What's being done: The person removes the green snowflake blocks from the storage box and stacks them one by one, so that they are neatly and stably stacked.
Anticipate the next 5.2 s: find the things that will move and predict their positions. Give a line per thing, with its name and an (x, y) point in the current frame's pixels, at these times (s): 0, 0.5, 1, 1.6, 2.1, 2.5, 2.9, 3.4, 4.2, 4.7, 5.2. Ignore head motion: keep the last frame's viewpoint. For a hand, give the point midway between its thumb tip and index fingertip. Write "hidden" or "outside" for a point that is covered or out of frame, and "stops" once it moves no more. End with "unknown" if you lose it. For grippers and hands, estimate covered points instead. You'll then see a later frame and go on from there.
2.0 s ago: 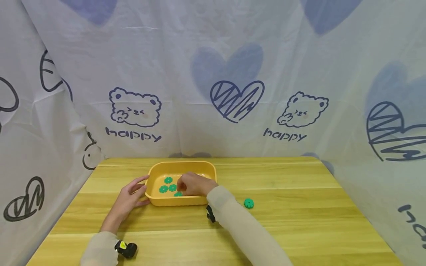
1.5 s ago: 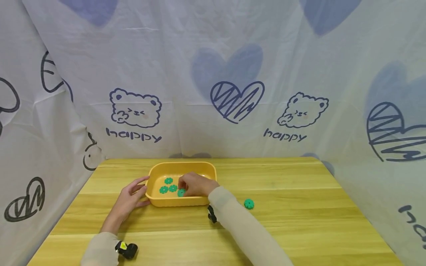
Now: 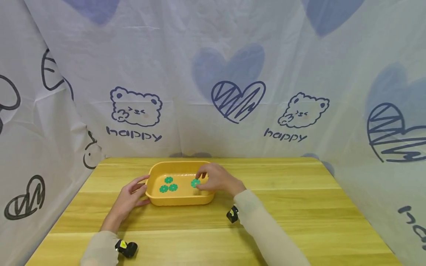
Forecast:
green snowflake block: (196, 183) (219, 188) (241, 193) (249, 197) (250, 199) (250, 200) stops
right hand: (196, 181) (218, 185) (238, 191) (245, 195) stops

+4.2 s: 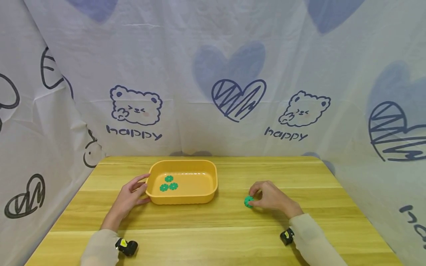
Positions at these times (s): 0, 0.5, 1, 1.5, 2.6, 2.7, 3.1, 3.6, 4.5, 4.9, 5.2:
right hand: (245, 197) (245, 196) (245, 195) (244, 199) (240, 189) (236, 187) (215, 180) (194, 181) (174, 187) stops

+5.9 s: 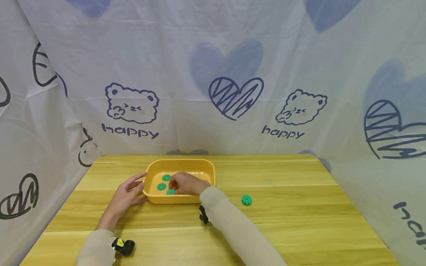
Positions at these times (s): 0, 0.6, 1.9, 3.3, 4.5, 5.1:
green snowflake block: (171, 192) (177, 192) (191, 179) (244, 194) (247, 197) (246, 199)
right hand: (173, 189) (178, 189) (193, 178) (241, 192) (245, 196) (244, 196)

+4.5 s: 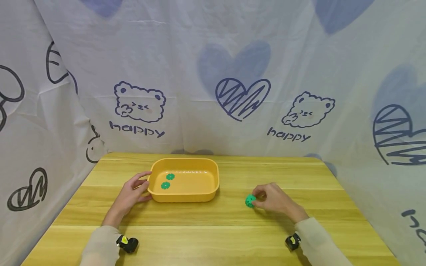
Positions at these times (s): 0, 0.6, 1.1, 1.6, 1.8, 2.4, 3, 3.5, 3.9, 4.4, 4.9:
right hand: (249, 197) (248, 197) (247, 197) (247, 197) (248, 198) (247, 197) (238, 184) (203, 178) (184, 180) (170, 183) (168, 185)

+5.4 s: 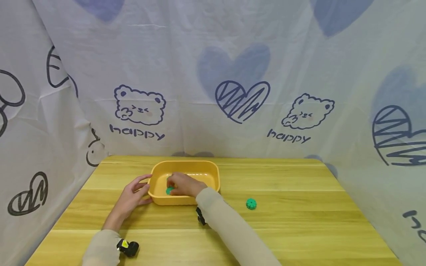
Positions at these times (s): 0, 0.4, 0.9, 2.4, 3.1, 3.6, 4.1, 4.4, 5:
green snowflake block: (170, 191) (173, 192) (176, 192) (186, 193) (196, 182) (229, 188) (251, 196) (254, 198) (253, 200)
right hand: (170, 189) (174, 189) (177, 189) (186, 191) (196, 181) (226, 186) (247, 194) (250, 195) (249, 197)

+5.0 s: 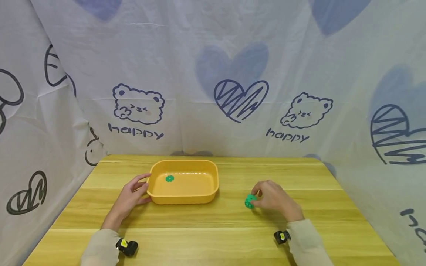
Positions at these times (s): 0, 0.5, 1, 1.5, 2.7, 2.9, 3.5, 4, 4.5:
green snowflake block: (170, 178) (170, 178) (170, 178) (170, 178) (170, 178) (170, 178) (169, 179) (171, 184) (175, 187)
right hand: (248, 196) (247, 198) (247, 198) (247, 197) (191, 174) (181, 177) (170, 179) (172, 181) (177, 185)

